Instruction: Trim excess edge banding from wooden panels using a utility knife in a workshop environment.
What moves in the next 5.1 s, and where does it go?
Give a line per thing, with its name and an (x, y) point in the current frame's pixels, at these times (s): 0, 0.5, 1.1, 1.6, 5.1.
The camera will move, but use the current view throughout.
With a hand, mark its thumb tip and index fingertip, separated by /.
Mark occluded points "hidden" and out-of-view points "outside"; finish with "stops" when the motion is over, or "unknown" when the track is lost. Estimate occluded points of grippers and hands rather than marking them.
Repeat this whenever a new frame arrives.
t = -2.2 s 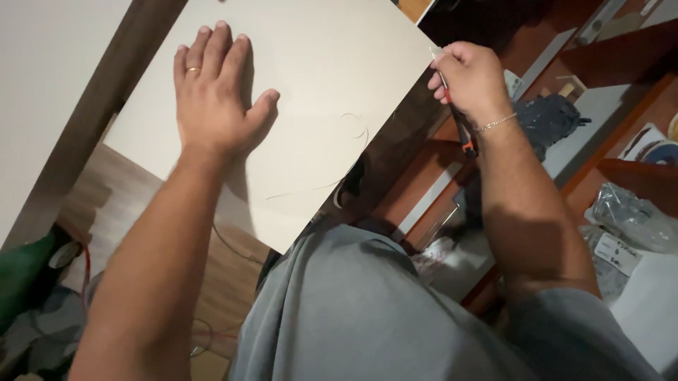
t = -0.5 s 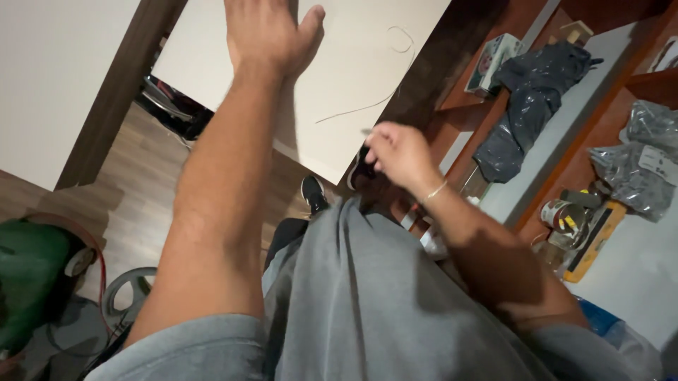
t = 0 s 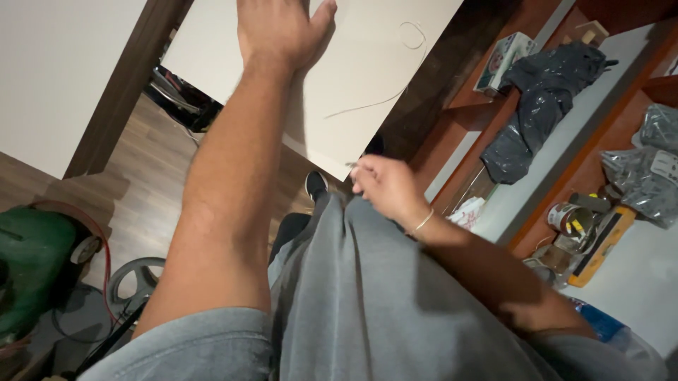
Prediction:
red and black utility knife: (367, 182) (361, 205) (502, 41) outside (386, 156)
left hand: (330, 0)/(297, 7) outside outside (327, 2)/outside (422, 26)/outside
right hand: (357, 167)/(356, 181) (348, 207)/(355, 214) outside/(486, 7) outside (377, 155)/(371, 158)

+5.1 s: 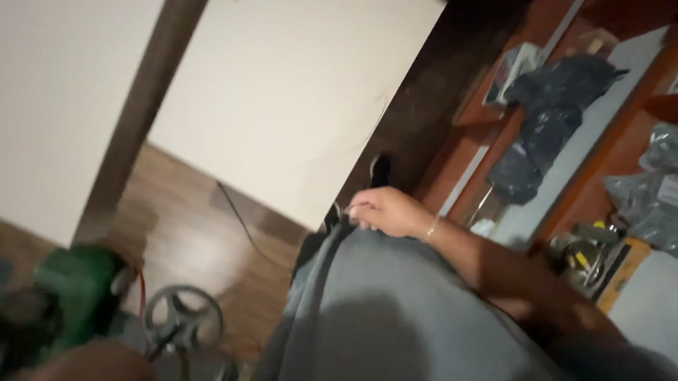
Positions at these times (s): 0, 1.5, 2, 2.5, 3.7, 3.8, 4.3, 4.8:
red and black utility knife: (358, 214) (454, 34) (454, 19) (451, 44) outside outside stops
left hand: (244, 219)/(207, 145) (338, 99)/(306, 60) (338, 98)/(306, 58) (337, 97)/(306, 56) (320, 229)/(328, 223) (320, 226)/(331, 221) (313, 216)/(291, 210) (249, 289)/(219, 289)
right hand: (355, 210)/(350, 211) (439, 21)/(437, 23) (442, 9)/(443, 10) (433, 36)/(432, 31) outside outside outside outside

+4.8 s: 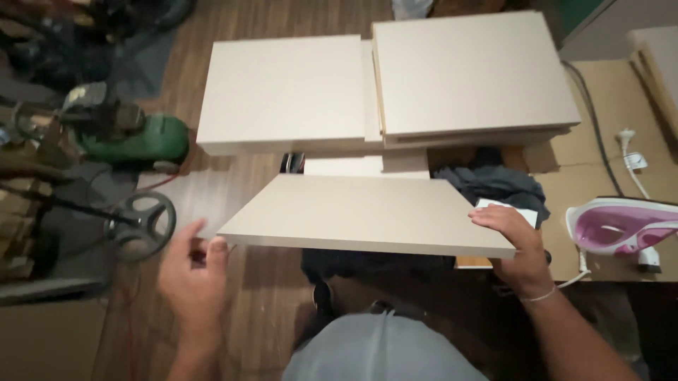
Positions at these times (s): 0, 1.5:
white laminated wooden panel: (366, 215) (378, 183)
left hand: (217, 240)/(210, 225) (397, 200)/(377, 167)
right hand: (483, 247)/(474, 222) (512, 212)/(522, 195)

